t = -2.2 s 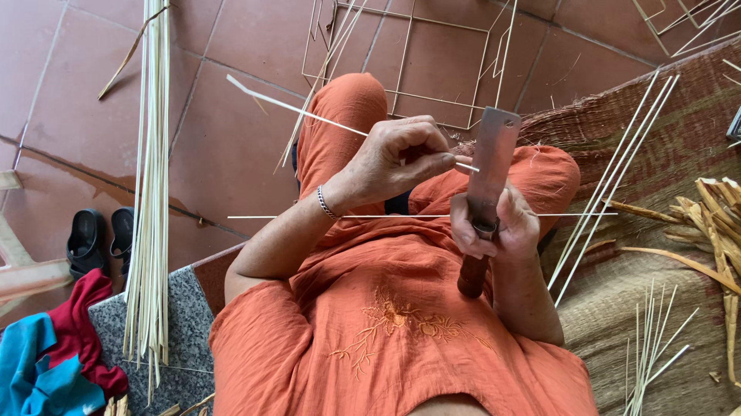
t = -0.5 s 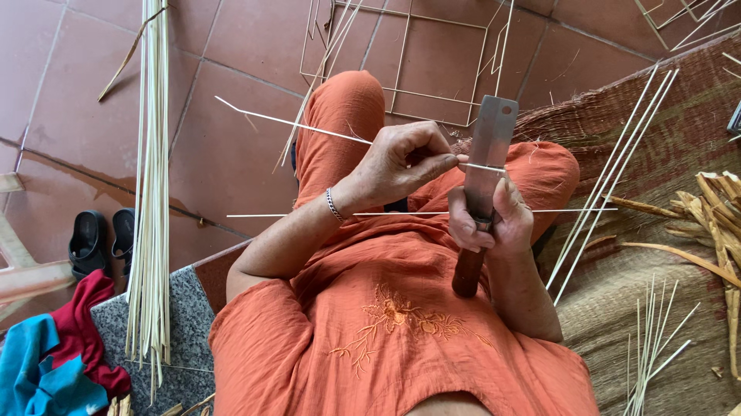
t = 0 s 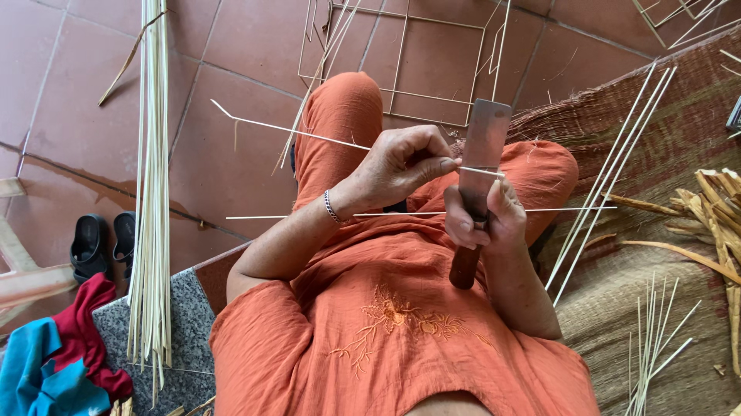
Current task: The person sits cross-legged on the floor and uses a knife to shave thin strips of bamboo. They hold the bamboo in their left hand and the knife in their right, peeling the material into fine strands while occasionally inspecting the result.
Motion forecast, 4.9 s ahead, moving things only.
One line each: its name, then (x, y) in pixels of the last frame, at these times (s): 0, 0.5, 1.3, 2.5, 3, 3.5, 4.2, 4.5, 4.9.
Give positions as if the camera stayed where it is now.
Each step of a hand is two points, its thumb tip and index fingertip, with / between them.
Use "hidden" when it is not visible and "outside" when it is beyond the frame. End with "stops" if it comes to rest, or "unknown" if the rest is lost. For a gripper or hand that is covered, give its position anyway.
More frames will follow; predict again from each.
wooden-handled knife: (478, 194) (475, 202) (475, 199) (472, 386) (493, 386) (547, 284) (481, 266) (471, 257) (487, 239)
bamboo strip with bent tip: (357, 147) (360, 146) (349, 149) (368, 245) (352, 248) (403, 255) (437, 241) (443, 244) (384, 210)
wispy curled bamboo shaving: hidden hidden hidden hidden hidden hidden (540, 253) (557, 251) (575, 243)
left hand: (453, 167)/(444, 164) (449, 165)/(440, 161) (446, 163)/(433, 159) (406, 345)/(429, 341) (439, 359)/(424, 320) (408, 270)/(385, 241) (437, 242)/(405, 224) (441, 246)/(411, 226) (384, 210)/(354, 204)
right hand: (502, 182)/(457, 163) (504, 190)/(455, 167) (500, 188)/(452, 155) (516, 398)/(450, 373) (540, 393)/(479, 375) (578, 293)/(504, 303) (505, 270)/(455, 229) (491, 256)/(446, 217) (506, 243)/(481, 203)

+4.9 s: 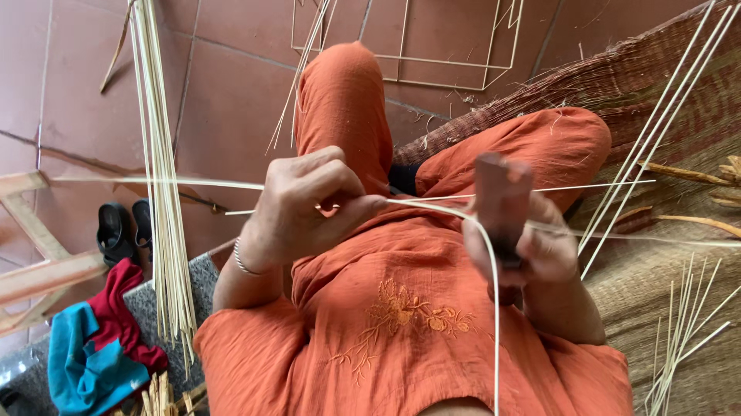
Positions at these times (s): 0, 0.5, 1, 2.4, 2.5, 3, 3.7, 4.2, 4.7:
wooden-handled knife: (506, 231) (510, 205) (462, 199) (495, 131) (500, 117) (506, 83) (523, 56) (599, 44) (549, 77)
bamboo strip with bent tip: (388, 201) (413, 167) (433, 172) (406, 121) (421, 116) (457, 117) (170, 6) (85, 15) (275, 55)
wispy curled bamboo shaving: (614, 237) (586, 169) (579, 213) (549, 85) (556, 63) (534, 23) outside outside (625, 63)
left hand: (387, 201)/(353, 196) (416, 170)/(384, 165) (429, 175)/(403, 168) (389, 122)/(371, 119) (393, 118)/(370, 115) (379, 88)/(370, 87) outside/(158, 6) (27, 34)/(49, 22) (273, 54)/(282, 46)
right hand: (529, 235)/(499, 189) (541, 193)/(481, 148) (484, 180)/(432, 156) (521, 101)/(478, 89) (525, 80)/(483, 74) (527, 36)/(496, 37) (552, 8)/(528, 7) (640, 0)/(603, 7) (574, 68)/(534, 21)

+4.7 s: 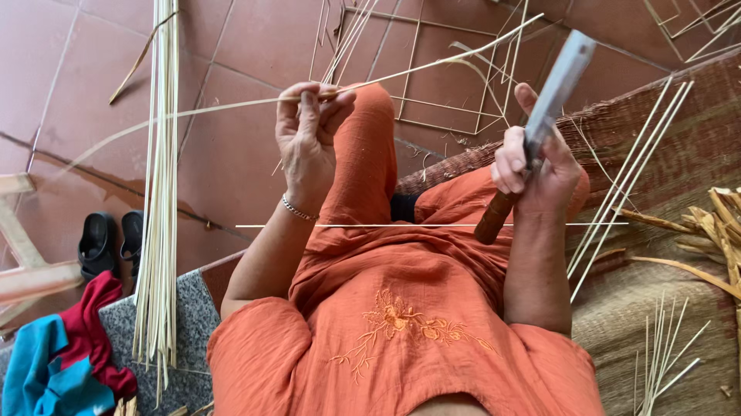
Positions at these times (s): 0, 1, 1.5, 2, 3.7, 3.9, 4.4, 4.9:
wooden-handled knife: (535, 139) (531, 171) (513, 203) (502, 169) (550, 146) (538, 161) (465, 164) (473, 159)
bamboo strip with bent tip: (307, 97) (487, 120) (445, 131) (413, 112) hidden hidden (529, 132) (538, 107)
left hand: (305, 97)/(314, 91) (401, 141)/(418, 137) (597, 140)/(605, 117) (329, 15)/(357, 30) unknown
right hand: (555, 134)/(523, 94) (567, 151)/(532, 108) (548, 158)/(509, 154) (529, 134)/(497, 116) (574, 131)/(539, 106) (540, 169)/(514, 120) (468, 154)/(450, 121) (474, 141)/(463, 119)

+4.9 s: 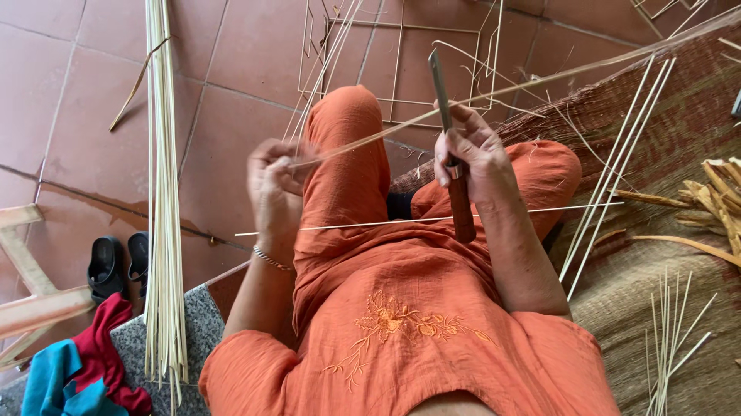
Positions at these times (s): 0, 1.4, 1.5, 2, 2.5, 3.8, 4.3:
wooden-handled knife: (452, 148) (470, 144) (481, 136) (488, 130) (472, 144) (633, 116) (438, 163)
bamboo strip with bent tip: (509, 89) (468, 122) (472, 122) (469, 117) (464, 129) (323, 102) (480, 113)
left hand: (280, 159)/(271, 142) (376, 173)/(372, 170) (372, 172)/(368, 169) (368, 163)/(367, 155) (375, 163)/(374, 159) (282, 147)/(281, 144) (391, 161)/(388, 156)
right hand: (450, 130)/(438, 109) (472, 131)/(474, 123) (480, 127)/(483, 120) (488, 117)/(489, 109) (473, 130)/(473, 124) (660, 72)/(641, 67) (442, 155)/(439, 136)

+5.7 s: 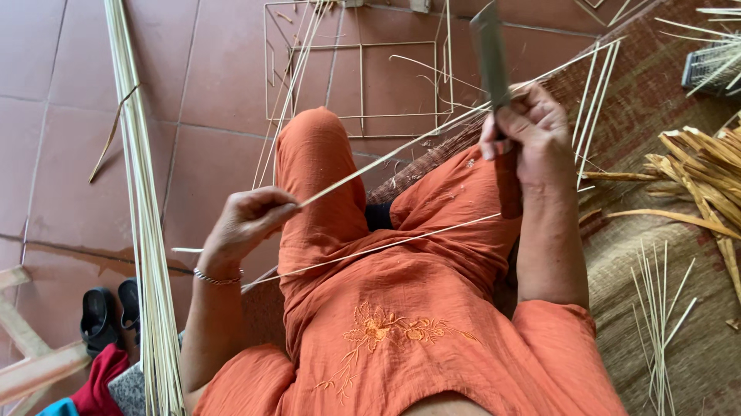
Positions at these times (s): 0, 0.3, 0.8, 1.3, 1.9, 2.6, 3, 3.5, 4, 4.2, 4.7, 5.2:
wooden-handled knife: (501, 116) (561, 103) (454, 142) (460, 137) (533, 119) (394, 174) (418, 158) (394, 181) (441, 143) (461, 132) (498, 123) (451, 146)
bamboo strip with bent tip: (405, 147) (357, 156) (386, 141) (374, 150) (170, 158) (364, 136) (415, 122) (408, 142) (372, 161) (370, 161) (344, 173) (356, 148)
left hand: (293, 211)/(297, 209) (255, 214)/(260, 209) (287, 194)/(291, 192) (312, 182)/(308, 178) (172, 118)/(177, 126) (304, 145)/(312, 143) (353, 185)/(349, 174) (357, 169)/(352, 167) (326, 181)/(323, 181) (312, 186)/(309, 188) (287, 194)/(290, 195) (302, 181)/(306, 183)
right hand: (503, 107)/(502, 101) (574, 75)/(563, 78) (456, 130)/(448, 108) (458, 128)/(457, 117) (547, 103)/(534, 82) (394, 167)/(374, 136) (414, 150)/(407, 127) (391, 174)/(387, 156) (443, 136)/(443, 123) (463, 129)/(461, 115) (508, 111)/(503, 104) (457, 137)/(453, 115)

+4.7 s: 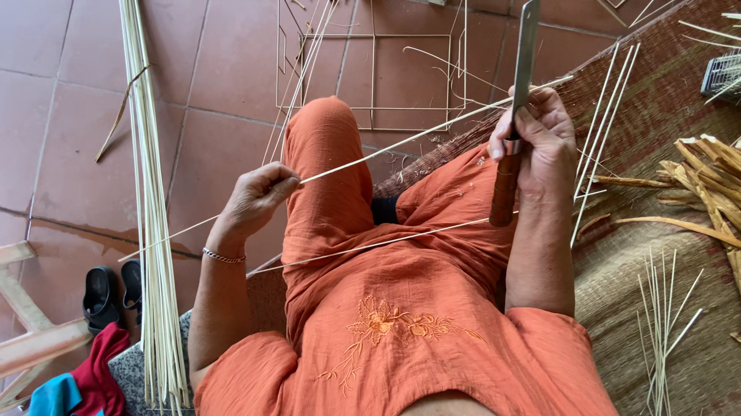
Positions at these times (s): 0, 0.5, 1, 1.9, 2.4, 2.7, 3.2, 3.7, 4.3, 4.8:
wooden-handled knife: (515, 118) (464, 140) (488, 129) (515, 111) (518, 124) (558, 138) (654, 190) (657, 190) (575, 149) (482, 164)
bamboo strip with bent tip: (353, 163) (366, 138) (364, 155) (247, 61) outside hidden hidden hidden hidden hidden
straight thin bamboo strip: (423, 235) (423, 235) (423, 235) (423, 235) (423, 235) (423, 235) (466, 230) (415, 188) (375, 139) (284, 135)
left hand: (294, 182)/(297, 183) (310, 169)/(313, 171) (306, 181)/(308, 183) (243, 80)/(246, 83) (306, 20)/(301, 22) (400, 133)/(388, 120) (436, 229)/(427, 227) (408, 188)/(403, 191) (307, 149)/(312, 151) (446, 139)/(438, 127)
right hand: (526, 106)/(521, 99) (472, 131)/(469, 108) (487, 116)/(486, 109) (522, 92)/(517, 86) (521, 105)/(515, 93) (566, 124)/(567, 103) (677, 173)/(683, 150) (674, 178)/(671, 153) (595, 134)/(591, 90) (498, 151)/(465, 110)

